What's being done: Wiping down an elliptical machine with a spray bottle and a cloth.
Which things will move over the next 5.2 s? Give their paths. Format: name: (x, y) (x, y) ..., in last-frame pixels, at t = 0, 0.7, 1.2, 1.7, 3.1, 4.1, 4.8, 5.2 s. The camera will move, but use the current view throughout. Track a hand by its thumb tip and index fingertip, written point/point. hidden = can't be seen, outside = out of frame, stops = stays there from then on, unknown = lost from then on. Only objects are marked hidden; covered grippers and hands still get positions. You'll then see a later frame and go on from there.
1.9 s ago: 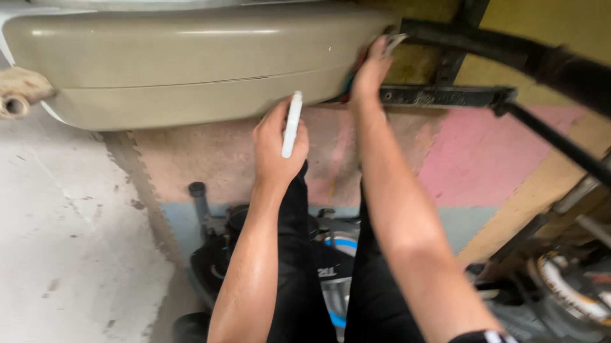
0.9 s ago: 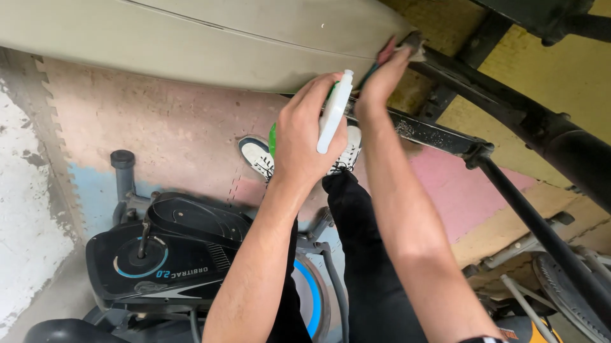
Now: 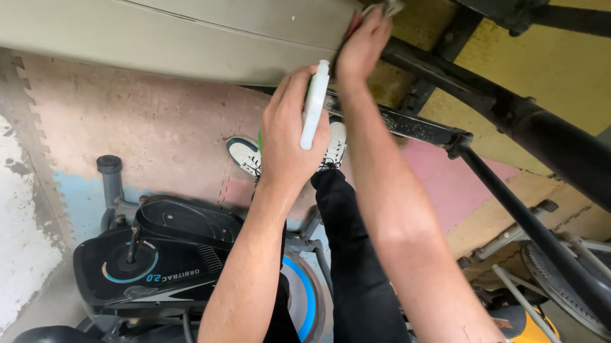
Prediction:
green spray bottle with white nozzle: (307, 116) (289, 122) (264, 144) (239, 165) (261, 159) (250, 156) (239, 159) (212, 150)
red, grey and blue cloth: (368, 19) (385, 14) outside (282, 52) (287, 29) (326, 35) (253, 16) (302, 19)
left hand: (312, 105)/(312, 68) (302, 103)/(294, 68) (274, 124)/(256, 96) (244, 147)/(220, 129) (267, 146)/(245, 127) (254, 142)/(233, 125) (245, 143)/(223, 121) (219, 131)/(191, 106)
right hand: (374, 11)/(365, 16) outside (285, 7)/outside (288, 85)/(261, 74) (304, 55)/(286, 39) (330, 63)/(323, 44) (271, 51)/(256, 30) (308, 47)/(292, 36)

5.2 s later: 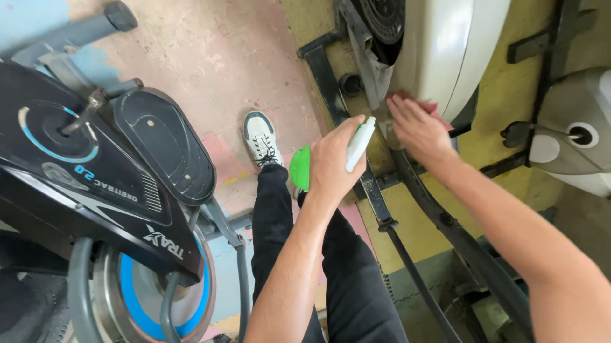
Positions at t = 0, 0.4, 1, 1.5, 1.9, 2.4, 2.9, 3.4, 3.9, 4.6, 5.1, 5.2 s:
green spray bottle with white nozzle: (338, 154) (380, 124) (408, 85) outside (388, 53) (385, 46) (370, 70) (345, 85) (338, 91) (325, 88) (330, 80) (329, 75)
red, grey and blue cloth: (418, 111) outside outside outside outside outside outside outside (380, 16) (372, 19) (368, 34) (366, 44)
left hand: (360, 148)/(363, 116) (405, 111)/(413, 71) (434, 61)/(446, 17) outside (404, 30)/outside (402, 26)/outside (391, 48)/outside (359, 70)/(361, 25) (357, 74)/(355, 28) (343, 74)/(341, 33) (345, 67)/(346, 23) (345, 62)/(344, 19)
right hand: (406, 127)/(398, 110) (418, 4)/outside (453, 42)/(443, 15) (427, 26)/outside (429, 6)/outside outside (430, 4)/outside outside (360, 32)/(365, 15) (352, 32)/(359, 1) (345, 51)/(349, 28) (345, 54)/(352, 35)

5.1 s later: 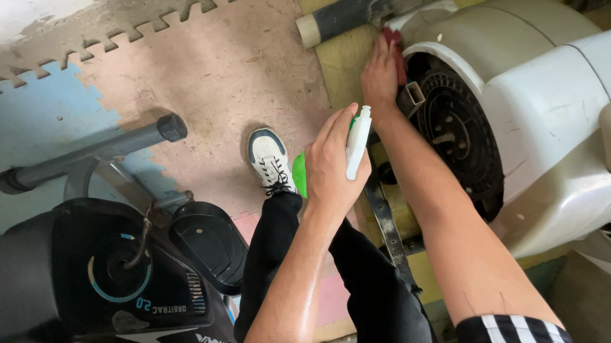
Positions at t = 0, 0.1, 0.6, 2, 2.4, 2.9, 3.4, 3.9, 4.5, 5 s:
green spray bottle with white nozzle: (339, 156) (337, 152) (349, 154) (331, 155) (320, 161) (303, 165) (394, 264) hidden outside outside
red, grey and blue cloth: (394, 51) (393, 62) (376, 28) (330, 49) (310, 53) (271, 87) (442, 177) outside hidden hidden
beige and white elliptical machine: (530, 133) (530, 133) (530, 133) (530, 133) (530, 133) (530, 133) (530, 133) (530, 133) outside outside
left hand: (354, 142)/(351, 104) (353, 138)/(349, 101) (366, 143)/(366, 105) (347, 142)/(342, 111) (333, 144)/(326, 114) (318, 150)/(310, 117) (401, 243)/(402, 182) unknown
right hand: (371, 71)/(374, 47) (371, 75)/(377, 54) (348, 52)/(346, 17) (347, 49)/(357, 39) (332, 50)/(333, 48) (281, 94)/(268, 67) (470, 179)/(466, 122) unknown

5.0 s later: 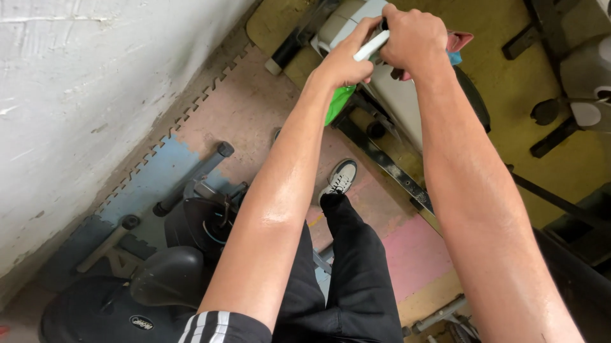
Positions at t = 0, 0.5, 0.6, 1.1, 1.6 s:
green spray bottle with white nozzle: (351, 76) (288, 141) (282, 155) (300, 189) (417, 214)
red, grey and blue cloth: (447, 50) (371, 96) (363, 110) (350, 183) (474, 221)
beige and white elliptical machine: (391, 81) (349, 115) (343, 122) (361, 118) (361, 118)
left hand: (365, 70)/(380, 20) (301, 137)/(299, 84) (294, 151)/(292, 99) (308, 182)/(303, 123) (431, 212)/(458, 175)
right hand: (393, 44)/(392, 25) (315, 99)/(314, 85) (307, 112)/(307, 99) (330, 152)/(332, 119) (492, 205)/(494, 184)

